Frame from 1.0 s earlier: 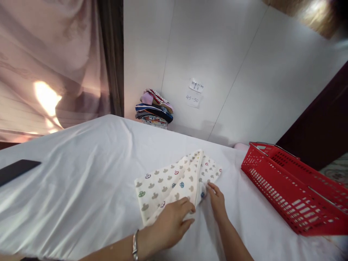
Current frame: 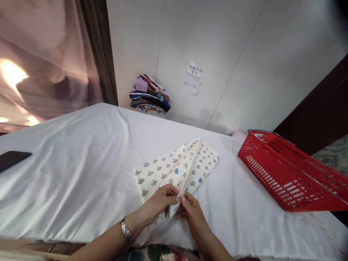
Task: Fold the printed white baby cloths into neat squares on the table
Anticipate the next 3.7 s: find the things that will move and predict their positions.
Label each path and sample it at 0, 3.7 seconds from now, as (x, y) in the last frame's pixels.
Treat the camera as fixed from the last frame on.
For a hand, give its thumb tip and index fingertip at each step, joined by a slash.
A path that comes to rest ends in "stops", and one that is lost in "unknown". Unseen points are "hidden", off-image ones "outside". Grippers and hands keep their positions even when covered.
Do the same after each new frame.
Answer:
white mushroom-print baby cloth: (175, 174) (163, 155)
left hand: (181, 198)/(177, 196) (118, 167)/(114, 168)
right hand: (182, 197)/(177, 200) (216, 180)/(218, 177)

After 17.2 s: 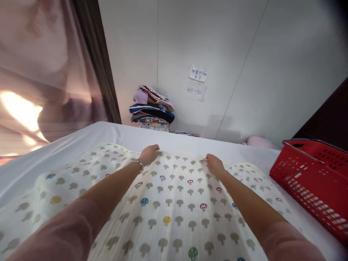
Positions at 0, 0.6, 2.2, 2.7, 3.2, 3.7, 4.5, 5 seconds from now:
white mushroom-print baby cloth: (171, 199) (174, 188) (156, 217) (159, 212) (158, 208) (163, 210) (167, 213) (164, 219)
right hand: (209, 162)/(205, 160) (205, 157)/(202, 156) (263, 240)/(252, 229) (263, 194)/(258, 189) (269, 206)/(265, 198) (264, 206)/(263, 194) (268, 206)/(264, 195) (259, 208)/(259, 195)

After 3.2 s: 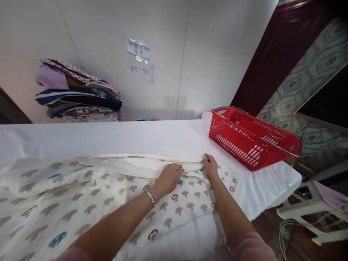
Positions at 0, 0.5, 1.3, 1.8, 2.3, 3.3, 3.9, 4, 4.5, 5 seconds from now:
white mushroom-print baby cloth: (111, 197) (116, 197) (120, 196) (116, 202) (120, 202) (128, 204) (131, 203) (132, 203) (135, 202) (119, 222)
left hand: (177, 177)/(184, 173) (179, 164)/(177, 166) (183, 175)/(190, 173) (182, 170)/(181, 174) (194, 170)/(193, 171) (192, 164)/(195, 163) (193, 166)/(193, 167) (193, 166)/(193, 167) (197, 166)/(198, 161) (198, 170)/(201, 170)
right hand: (204, 158)/(203, 154) (201, 159)/(202, 152) (203, 158)/(202, 152) (197, 161)/(199, 153) (200, 162)/(197, 156) (204, 167)/(200, 167) (205, 169)/(200, 168) (205, 169)/(199, 166) (205, 163)/(200, 160) (201, 172)/(196, 167)

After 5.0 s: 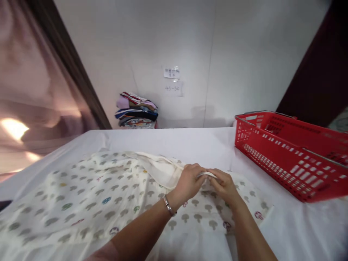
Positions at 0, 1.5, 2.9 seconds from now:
white mushroom-print baby cloth: (133, 197) (145, 198) (126, 198)
left hand: (206, 176)/(208, 176) (146, 165)/(150, 164) (129, 168)/(134, 168)
right hand: (209, 178)/(204, 172) (230, 168)/(229, 164) (237, 152)/(234, 151)

